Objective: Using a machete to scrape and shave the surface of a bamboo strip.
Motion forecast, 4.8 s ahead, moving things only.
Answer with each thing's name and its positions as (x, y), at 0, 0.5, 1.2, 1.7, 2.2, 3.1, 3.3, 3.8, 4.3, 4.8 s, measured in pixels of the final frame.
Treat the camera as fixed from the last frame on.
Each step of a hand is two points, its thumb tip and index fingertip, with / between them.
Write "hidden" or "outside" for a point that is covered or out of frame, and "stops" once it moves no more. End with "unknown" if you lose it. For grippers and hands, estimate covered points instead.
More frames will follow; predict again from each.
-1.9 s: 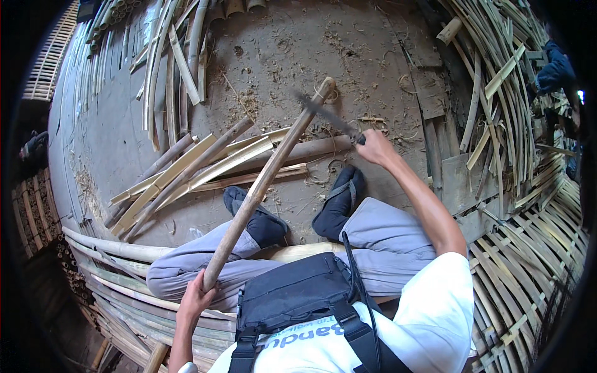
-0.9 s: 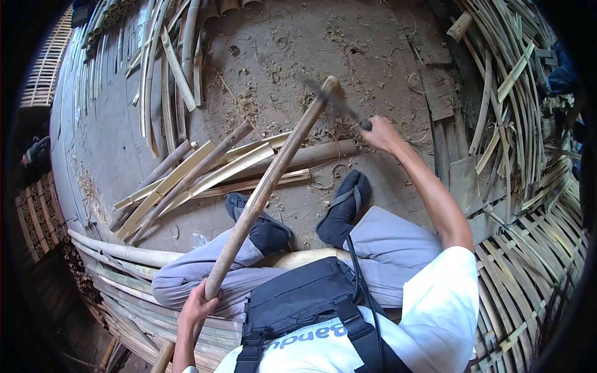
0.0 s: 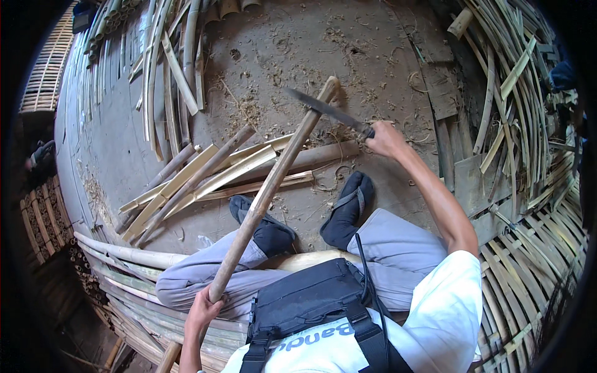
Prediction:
long split bamboo strip: (271, 186) (274, 211) (262, 220) (258, 224) (252, 241) (241, 249) (234, 253) hidden hidden (190, 232)
machete with dark handle: (331, 113) (363, 96) (360, 107) (325, 133) (377, 121) (289, 192) (297, 178) (364, 109) (307, 160) (347, 120)
left hand: (223, 301)/(221, 293) (230, 305)/(224, 295) (215, 299)/(210, 292) (214, 299)/(209, 292) (218, 295)/(212, 287) (219, 293)/(214, 288) (219, 289)/(211, 286) (39, 246)/(41, 252) unknown
right hand: (375, 133)/(378, 133) (392, 127)/(395, 126) (382, 141)/(387, 141) (370, 158)/(375, 156) (386, 141)/(393, 144) (338, 217)/(340, 207) (336, 213)/(342, 206) (350, 183)/(362, 195) (316, 224)/(330, 231) (321, 161)/(314, 164)

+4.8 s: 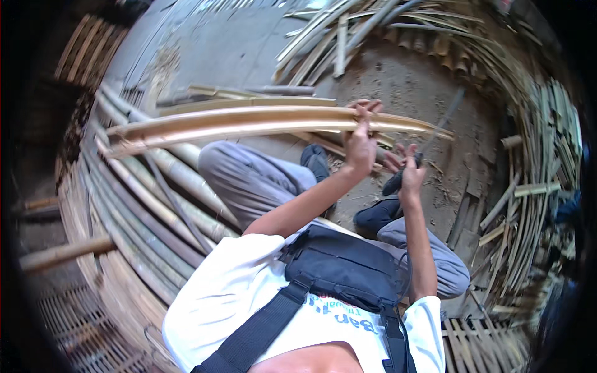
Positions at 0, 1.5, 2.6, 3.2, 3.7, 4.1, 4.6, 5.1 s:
long split bamboo strip: (312, 117) (333, 160) (330, 151) (332, 151) (348, 146) (353, 146) (341, 147) (328, 150)
machete with dark handle: (437, 131) (374, 150) (373, 137) (382, 131) (426, 107) (438, 103) (436, 116) (395, 159)
left hand: (355, 105)/(361, 100) (283, 214)/(294, 204) (238, 222)/(242, 223) (234, 222)/(235, 227) (228, 234)/(230, 240) (233, 217)/(233, 224) (236, 218)/(234, 226) (263, 208)/(268, 217)
right hand: (412, 143)/(398, 148) (390, 187)/(397, 186) (392, 174)/(392, 173) (406, 152)/(409, 156) (433, 130)/(437, 134) (442, 128)/(447, 134) (435, 142)/(438, 150) (393, 189)/(398, 191)

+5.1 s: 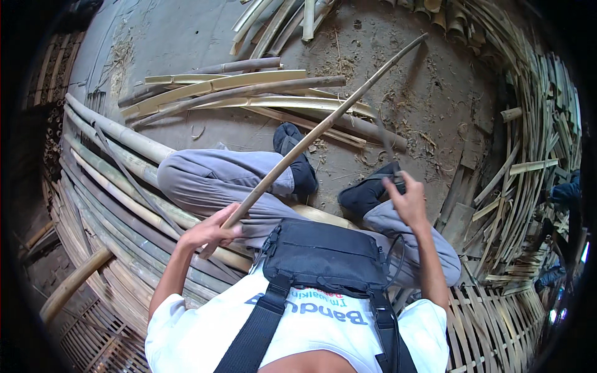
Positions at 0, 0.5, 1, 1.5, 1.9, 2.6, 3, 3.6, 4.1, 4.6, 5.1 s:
long split bamboo strip: (308, 140) (320, 145) (331, 144) (327, 140) (328, 140) (325, 134) (319, 134) (315, 130) (317, 125) (324, 120) (338, 119)
machete with dark handle: (388, 145) (333, 141) (351, 134) (356, 142) (378, 123) (361, 133) (319, 154) (314, 148) (349, 132) (335, 118) (405, 82)
left hand: (240, 218)/(248, 222) (266, 231)/(262, 231) (273, 231)/(271, 227) (276, 228)/(272, 227) (276, 229)/(274, 229) (267, 220)/(270, 221) (259, 220)/(264, 218) (242, 215)/(250, 214) (239, 212)/(245, 211) (243, 217)/(248, 215) (250, 232)/(255, 230)
right hand: (384, 181)/(391, 182) (368, 181)/(370, 176) (378, 183)/(377, 177) (378, 180)/(379, 175) (385, 175)/(386, 175) (377, 171)/(378, 168) (366, 182)/(366, 177) (359, 176)/(357, 169) (355, 164)/(354, 161) (365, 150)/(367, 148) (407, 117)/(408, 121)

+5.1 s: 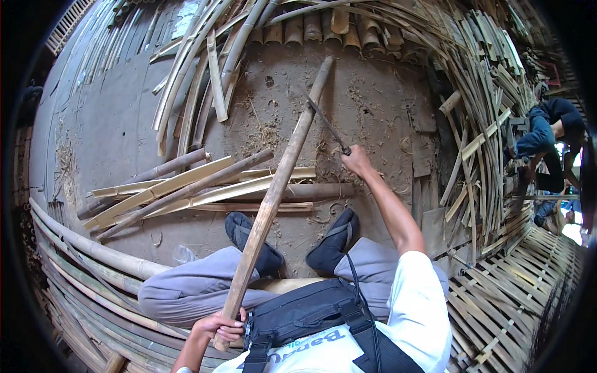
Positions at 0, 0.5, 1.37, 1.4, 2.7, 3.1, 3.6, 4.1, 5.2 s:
long split bamboo strip: (273, 196) (268, 189) (266, 188) (265, 189) (250, 269) (249, 267) (247, 270) (243, 269) (253, 272)
machete with dark handle: (327, 124) (296, 149) (300, 139) (301, 140) (287, 213) (292, 191) (272, 208) (273, 202) (278, 213)
left hand: (238, 326)/(241, 323) (219, 341)/(224, 337) (230, 326)/(224, 315) (227, 328)/(219, 313) (249, 298)/(244, 294) (244, 303)/(242, 296) (246, 305)/(243, 297) (242, 307)/(237, 305) (251, 300)/(248, 291)
right hand: (341, 159)/(344, 161) (339, 160)/(338, 159) (324, 174)/(328, 176) (326, 176)/(329, 178) (321, 234)/(324, 230) (328, 221)/(326, 216) (312, 216)/(311, 212) (310, 223)/(308, 219) (327, 215)/(327, 211)

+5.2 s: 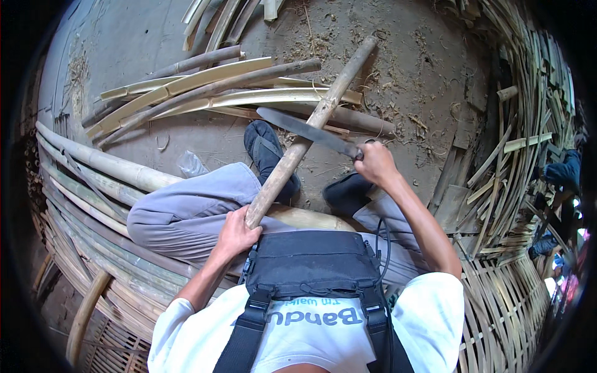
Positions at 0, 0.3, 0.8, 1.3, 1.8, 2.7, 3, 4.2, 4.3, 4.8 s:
long split bamboo strip: (268, 192) (268, 191) (270, 191) (270, 190) (270, 188) (268, 187) (269, 187) (271, 159) (275, 155) (273, 150)
machete with dark handle: (312, 133) (315, 131) (357, 89) (346, 118) (337, 118) (329, 119) (328, 113) (332, 113) (369, 77) (308, 107)
left hand: (257, 225)/(256, 213) (259, 223)/(258, 208) (259, 222)/(258, 209) (259, 221)/(260, 210) (260, 224)/(262, 216) (262, 223)/(261, 214) (262, 222)/(262, 214) (244, 224)/(244, 215) (242, 221)/(245, 213) (251, 201)/(252, 209)
right hand: (365, 151)/(365, 147) (361, 157)/(363, 153) (374, 136)/(372, 134) (366, 152)/(367, 149) (364, 144)/(363, 142) (361, 151)/(359, 148) (370, 144)/(370, 141) (368, 138)/(368, 135) (373, 124)/(373, 125) (358, 124)/(359, 123)

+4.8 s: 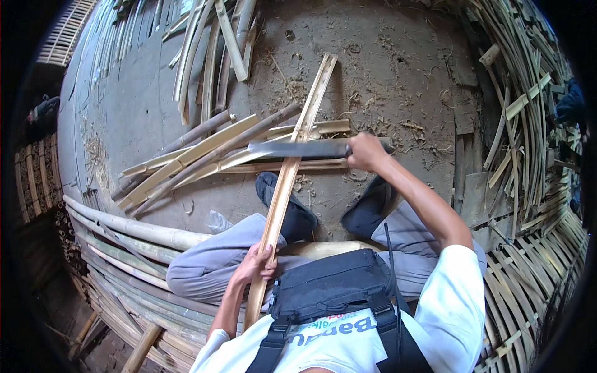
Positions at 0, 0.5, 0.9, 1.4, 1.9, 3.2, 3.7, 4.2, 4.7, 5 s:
long split bamboo strip: (281, 196) (285, 183) (284, 185) (281, 196) (282, 221) (267, 227) (276, 216) (274, 194) (277, 186) (270, 198)
machete with dark handle: (303, 148) (334, 88) (330, 98) (357, 82) (343, 125) (288, 195) (293, 175) (341, 84) (356, 60) (308, 137)
left hand: (271, 245)/(274, 252) (270, 255)/(272, 261) (266, 257)/(271, 265) (270, 251)/(274, 259) (280, 246)/(284, 256) (280, 244)/(279, 236) (282, 278)/(275, 260) (258, 300)/(253, 291) (249, 303)/(246, 292) (249, 305)/(247, 293)
right hand: (353, 150)/(354, 148) (365, 108)/(368, 107) (372, 111)/(377, 111) (380, 117)/(384, 117) (368, 167)/(368, 163) (345, 212)/(342, 201) (347, 179)/(347, 173) (369, 117)/(373, 115) (369, 86)/(376, 87) (362, 140)/(360, 136)

